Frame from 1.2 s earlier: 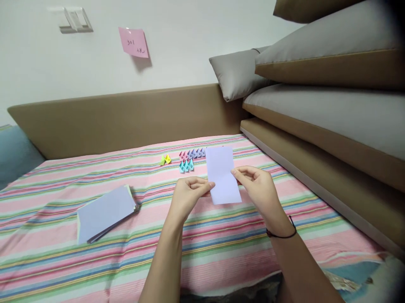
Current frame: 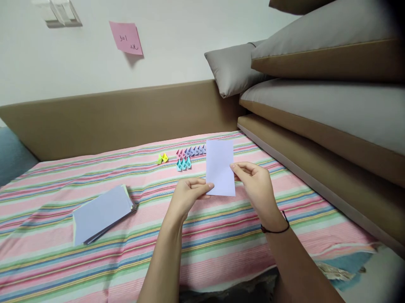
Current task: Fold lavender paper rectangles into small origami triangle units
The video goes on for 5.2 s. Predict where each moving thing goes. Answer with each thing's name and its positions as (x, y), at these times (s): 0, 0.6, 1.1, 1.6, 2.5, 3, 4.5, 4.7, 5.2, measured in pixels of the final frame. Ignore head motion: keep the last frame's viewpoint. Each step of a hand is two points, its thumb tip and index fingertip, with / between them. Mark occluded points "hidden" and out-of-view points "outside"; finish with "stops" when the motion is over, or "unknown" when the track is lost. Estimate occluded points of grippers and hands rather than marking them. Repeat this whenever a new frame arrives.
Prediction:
lavender paper sheet: (220, 168) (219, 169) (220, 169) (220, 169) (219, 173) (215, 177) (219, 209) stops
left hand: (217, 184)/(214, 187) (216, 186)/(211, 188) (216, 187)/(210, 188) (215, 187)/(210, 187) (215, 186)/(208, 194) (215, 182)/(211, 188) (208, 206)/(209, 207) (211, 210)/(209, 207) (216, 220)/(210, 207)
right hand: (230, 164)/(229, 167) (228, 166)/(228, 169) (227, 167)/(227, 170) (227, 168)/(227, 171) (225, 170)/(227, 174) (223, 174)/(224, 177) (221, 205)/(231, 208) stops

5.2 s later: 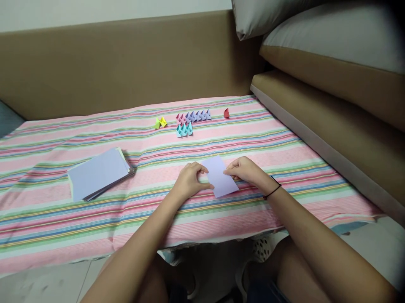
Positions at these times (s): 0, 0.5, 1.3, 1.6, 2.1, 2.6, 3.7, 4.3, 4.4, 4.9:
lavender paper sheet: (220, 176) (220, 177) (220, 177) (220, 177) (218, 176) (222, 143) (224, 116) (230, 125) stops
left hand: (214, 186)/(209, 174) (219, 202)/(210, 174) (214, 187)/(208, 176) (216, 188)/(206, 171) (215, 184)/(202, 168) (177, 114)/(181, 118) (219, 134)/(215, 113) (232, 146)/(229, 127) (233, 147)/(229, 126) (235, 149)/(230, 126)
right hand: (223, 174)/(233, 177) (224, 174)/(231, 177) (224, 173)/(231, 178) (223, 173)/(231, 178) (221, 172)/(228, 175) (243, 143)/(241, 149) (266, 111)/(269, 86) (248, 120)/(247, 124) stops

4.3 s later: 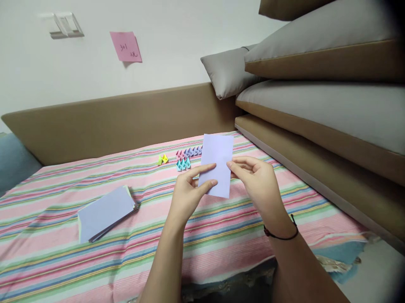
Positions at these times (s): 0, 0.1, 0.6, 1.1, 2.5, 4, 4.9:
lavender paper sheet: (216, 165) (217, 166) (217, 165) (210, 173) (209, 183) (208, 177) (206, 178)
left hand: (219, 180)/(216, 166) (219, 181)/(216, 165) (221, 182)/(217, 165) (217, 176)/(206, 154) (213, 167)/(188, 145) (211, 166)/(214, 161) (204, 165)/(201, 160)
right hand: (226, 162)/(227, 163) (226, 162)/(227, 163) (225, 163)/(228, 163) (221, 170)/(221, 170) (219, 177)/(217, 179) (217, 178)/(219, 183) (220, 181)/(219, 186)

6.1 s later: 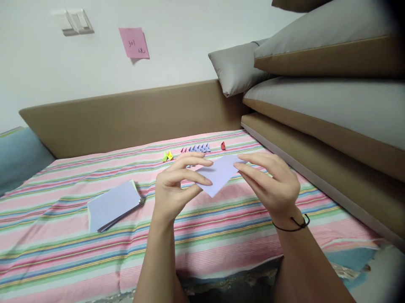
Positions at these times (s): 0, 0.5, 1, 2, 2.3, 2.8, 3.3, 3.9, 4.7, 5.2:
lavender paper sheet: (217, 174) (230, 172) (231, 173) (216, 172) (214, 190) (218, 201) stops
left hand: (210, 180)/(212, 184) (226, 199)/(244, 205) (229, 200)/(242, 201) (219, 176)/(214, 177) (207, 182)/(204, 182) (203, 196)/(206, 197) (207, 198)/(207, 194) (214, 211)/(209, 192) (220, 227)/(211, 194) (212, 206)/(211, 198)
right hand: (243, 171)/(232, 170) (254, 169)/(244, 169) (254, 168)/(244, 168) (225, 172)/(223, 177) (222, 185)/(225, 191) (224, 200)/(236, 198) stops

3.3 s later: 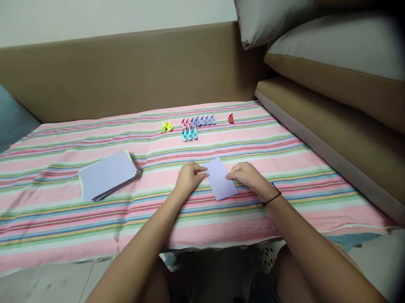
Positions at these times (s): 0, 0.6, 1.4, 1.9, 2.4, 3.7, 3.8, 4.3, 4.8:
left hand: (208, 174)/(208, 170) (214, 187)/(210, 168) (220, 203)/(212, 170) (212, 183)/(212, 174) (219, 200)/(214, 183) (216, 195)/(208, 180) (217, 195)/(208, 178) (214, 193)/(207, 184) (214, 194)/(208, 183)

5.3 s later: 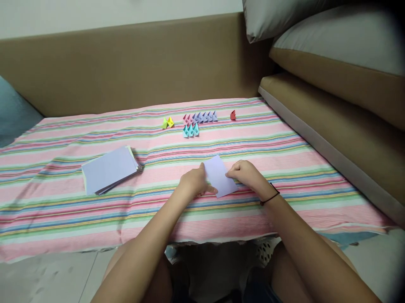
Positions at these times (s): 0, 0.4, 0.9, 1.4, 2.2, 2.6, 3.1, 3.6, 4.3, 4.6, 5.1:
lavender paper sheet: (220, 175) (220, 175) (220, 176) (219, 175) (224, 140) (224, 143) (221, 144) (221, 148) (224, 151) (221, 150) (223, 154)
left hand: (216, 193)/(206, 169) (207, 171)/(204, 166) (216, 188)/(204, 166) (218, 194)/(201, 164) (213, 141)/(209, 144) (208, 140)/(206, 141) (209, 144)/(205, 143) (212, 144)/(210, 149) (226, 148)/(223, 142) (207, 140)/(211, 141) (215, 141)/(213, 143)
right hand: (228, 175)/(239, 178) (228, 175)/(240, 177) (228, 175)/(239, 178) (227, 174)/(237, 178) (240, 138)/(236, 140) (240, 139)/(237, 138) (235, 143)/(238, 133) (232, 147)/(232, 144) (222, 157)/(237, 163) (237, 144)/(236, 146) (230, 150)/(224, 141)

